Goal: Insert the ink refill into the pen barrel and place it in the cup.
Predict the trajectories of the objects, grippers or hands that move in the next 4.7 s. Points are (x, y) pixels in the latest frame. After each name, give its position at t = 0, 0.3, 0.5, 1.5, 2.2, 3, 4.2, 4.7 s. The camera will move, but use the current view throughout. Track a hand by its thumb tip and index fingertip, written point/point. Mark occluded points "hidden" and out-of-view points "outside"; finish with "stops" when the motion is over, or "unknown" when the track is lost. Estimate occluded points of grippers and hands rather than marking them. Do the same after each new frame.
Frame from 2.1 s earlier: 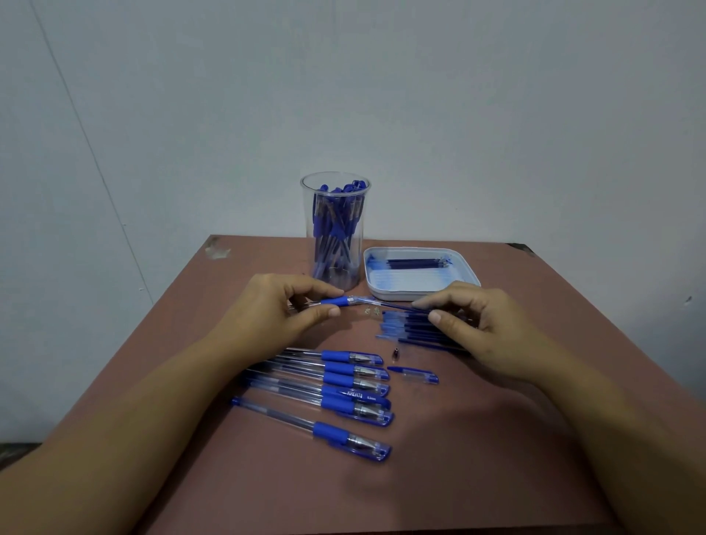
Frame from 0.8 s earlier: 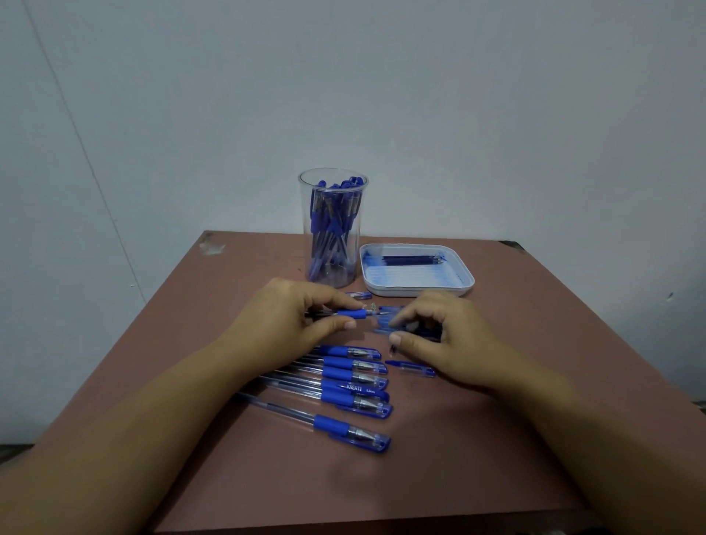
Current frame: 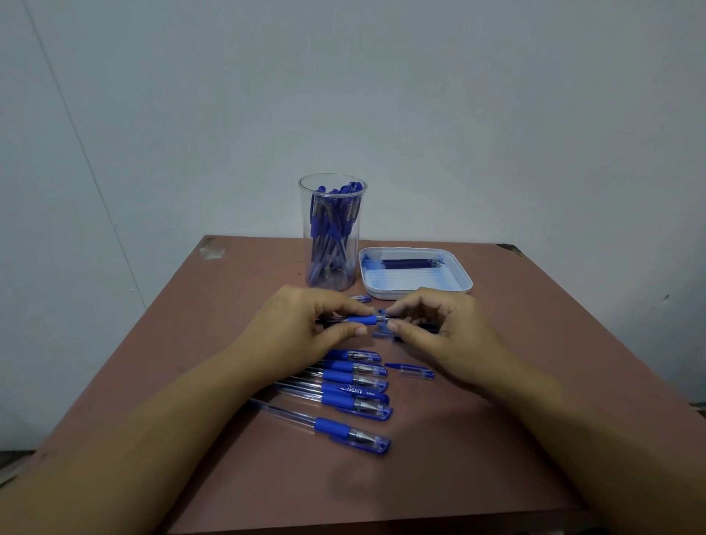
clear pen with blue grip: (333, 321) (334, 321) (334, 320) (335, 321) (336, 324) (324, 313) (376, 279) (392, 153)
clear pen cap with blue clip: (413, 370) (413, 370) (413, 370) (413, 370) (413, 370) (416, 312) (420, 271) (435, 134)
left hand: (365, 329)/(374, 305) (367, 330)/(376, 305) (367, 328)/(375, 303) (370, 328)/(377, 301) (368, 326)/(377, 307) (356, 317)/(358, 302) (364, 297)/(357, 259) (326, 246)/(314, 175)
right hand: (388, 328)/(385, 314) (384, 321)/(378, 312) (381, 330)/(381, 312) (384, 323)/(381, 317) (382, 328)/(384, 319) (410, 320)/(411, 314) (403, 276)/(404, 263) (419, 137)/(448, 125)

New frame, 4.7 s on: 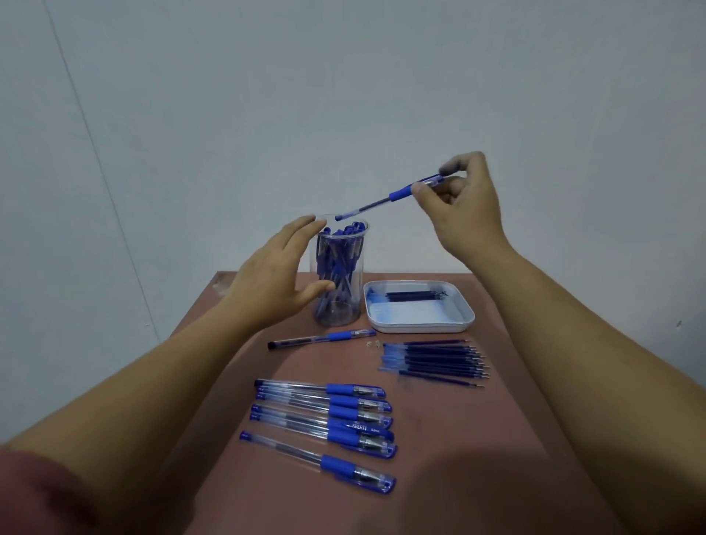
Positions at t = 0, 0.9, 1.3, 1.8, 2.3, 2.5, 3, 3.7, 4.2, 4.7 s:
clear pen with blue grip: (322, 339) (322, 339) (322, 339) (359, 318) (357, 341) (354, 348) (351, 357) (331, 348) (326, 350) (335, 359)
clear pen cap with blue clip: (363, 333) (363, 333) (362, 334) (402, 308) (405, 339) (401, 345) (399, 354) (405, 349) (413, 391) (407, 396)
small metal pen tip: hidden hidden hidden hidden hidden hidden hidden (375, 340) (374, 346) (382, 356)
capped clear pen with blue grip: (318, 460) (318, 460) (322, 467) (326, 449) (331, 441) stops
left hand: (331, 283)/(320, 217) (341, 312)/(328, 255) (362, 448)/(364, 362) (366, 412)/(359, 356) (377, 355)/(379, 329) (365, 351)/(378, 334) (361, 362)/(381, 342) (340, 346)/(368, 325) (346, 356)/(358, 334) (361, 363)/(372, 340)
right hand: (415, 183)/(441, 172) (363, 278)/(363, 270) (351, 333)/(347, 318) (395, 307)/(389, 306) (399, 339)/(400, 333) (393, 344)/(395, 339) (394, 352)/(394, 347) (412, 349)/(416, 348) (414, 398)/(410, 387) (387, 354)/(384, 354)

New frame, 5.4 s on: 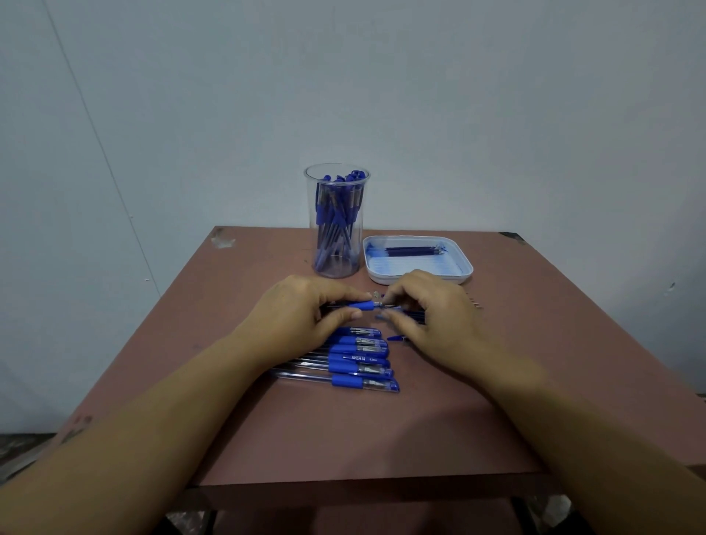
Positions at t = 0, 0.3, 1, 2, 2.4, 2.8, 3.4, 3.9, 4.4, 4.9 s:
clear pen with blue grip: (334, 306) (333, 305) (335, 303) (323, 294) (330, 300) (330, 300) (331, 298) (309, 284) stops
small metal pen tip: (382, 306) (381, 303) (383, 302) (391, 328) stops
blue ink refill: hidden hidden hidden (339, 294) (346, 300) (345, 300) (361, 301) (423, 293) stops
left hand: (358, 311)/(371, 293) (360, 308)/(372, 289) (359, 304)/(369, 294) (348, 298)/(357, 284) (357, 303)/(368, 290) (356, 304)/(368, 291) (350, 300)/(356, 295) (329, 287)/(335, 281) stops
right hand: (382, 311)/(384, 303) (381, 306)/(381, 303) (378, 309)/(378, 298) (396, 322)/(378, 327) (375, 307)/(373, 293) (387, 306)/(384, 290) (393, 305)/(388, 302) (435, 293)/(429, 294) (427, 302)/(422, 304) (422, 262)/(416, 260)

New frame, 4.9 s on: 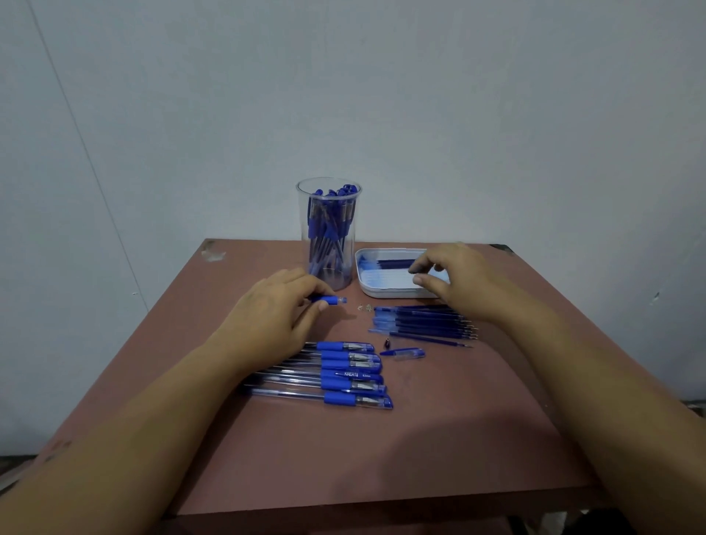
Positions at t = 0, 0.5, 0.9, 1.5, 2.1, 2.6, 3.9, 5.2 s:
clear pen with blue grip: (302, 298) (307, 296) (307, 296) (306, 296) (311, 301) (308, 301) (315, 308) (317, 306)
small metal pen tip: (387, 344) (387, 344) (387, 344) (387, 344) (387, 344) (387, 344) (387, 344) (368, 306)
blue ink refill: hidden (400, 265) (400, 264) (403, 273) (397, 303) (394, 305) (353, 308) (329, 306)
left hand: (324, 302)/(331, 295) (328, 301)/(334, 293) (327, 300)/(334, 292) (327, 300)/(332, 293) (336, 304)/(342, 294) (333, 303)/(340, 294) (341, 311)/(349, 299) (342, 310)/(352, 298)
right hand: (415, 275)/(408, 273) (400, 270)/(391, 261) (397, 272)/(393, 263) (398, 272)/(397, 273) (400, 308)/(395, 305) (395, 310)/(390, 308) (383, 311)/(380, 307) (372, 310)/(366, 300)

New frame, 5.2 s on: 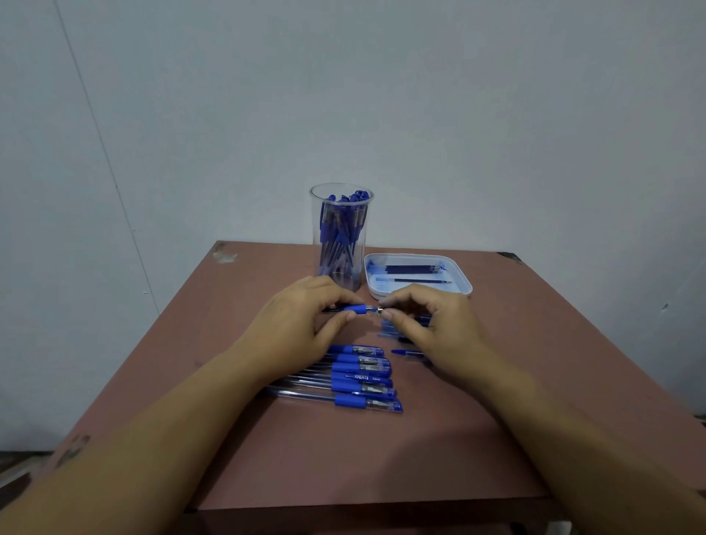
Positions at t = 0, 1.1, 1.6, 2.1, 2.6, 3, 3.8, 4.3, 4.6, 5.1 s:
clear pen with blue grip: (329, 309) (333, 311) (333, 312) (336, 315) (332, 310) (329, 310) (349, 321) (403, 221) (395, 165) (347, 231)
clear pen cap with blue clip: (411, 353) (411, 353) (411, 353) (411, 353) (411, 353) (417, 347) (394, 322) (450, 213) (434, 146) hidden
left hand: (353, 313)/(363, 302) (356, 316)/(365, 303) (357, 316)/(366, 304) (359, 318)/(368, 305) (354, 315)/(363, 302) (350, 315)/(360, 302) (363, 325)/(363, 313) (340, 257)/(320, 188) (339, 260)/(330, 187) (338, 260)/(327, 189)
right hand: (383, 314)/(378, 304) (377, 314)/(373, 303) (379, 315)/(377, 308) (376, 321)/(376, 311) (399, 321)/(395, 307) (405, 349)/(402, 342) (377, 324)/(373, 311) (428, 215)/(447, 200) (416, 154)/(447, 141) (351, 188)/(349, 191)

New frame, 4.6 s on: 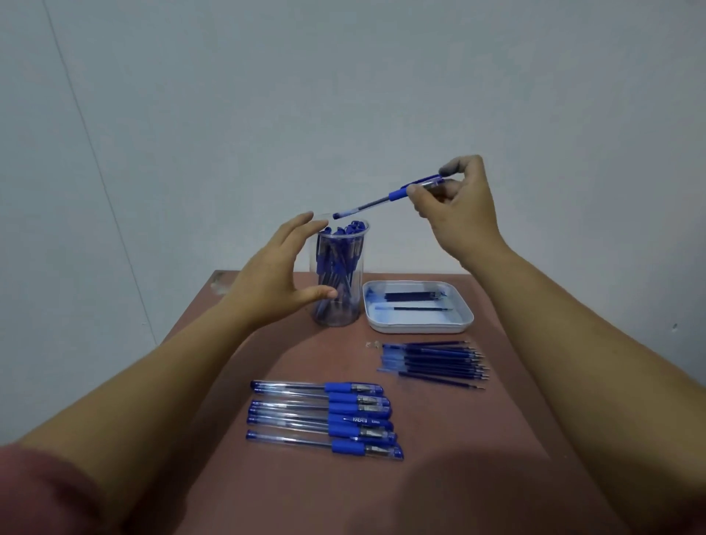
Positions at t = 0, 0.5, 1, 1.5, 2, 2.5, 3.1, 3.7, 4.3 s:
clear pen with blue grip: (389, 197) (344, 262) stops
clear pen with blue grip: (318, 387) (318, 387) (318, 387) (320, 387) (344, 342) (353, 340) (354, 357) (321, 348) (332, 353)
clear pen cap with blue clip: (367, 389) (367, 389) (367, 389) (368, 389) (388, 345) (400, 339) (397, 350) (400, 394) (397, 397)
left hand: (336, 293)/(325, 219) (335, 291)/(323, 221) (346, 331)/(331, 260) (375, 458)/(358, 359) (376, 387)/(362, 324) (363, 346)/(381, 329) (356, 354)/(389, 340) (346, 355)/(358, 336) (360, 358)/(372, 340)
right hand: (411, 186)/(441, 174) (347, 220)/(345, 222) (369, 296)/(366, 282) (363, 385)/(358, 376) (383, 341)/(381, 343) (395, 337)/(390, 331) (399, 340)/(391, 342) (405, 389)/(403, 382) (388, 355)/(382, 341)

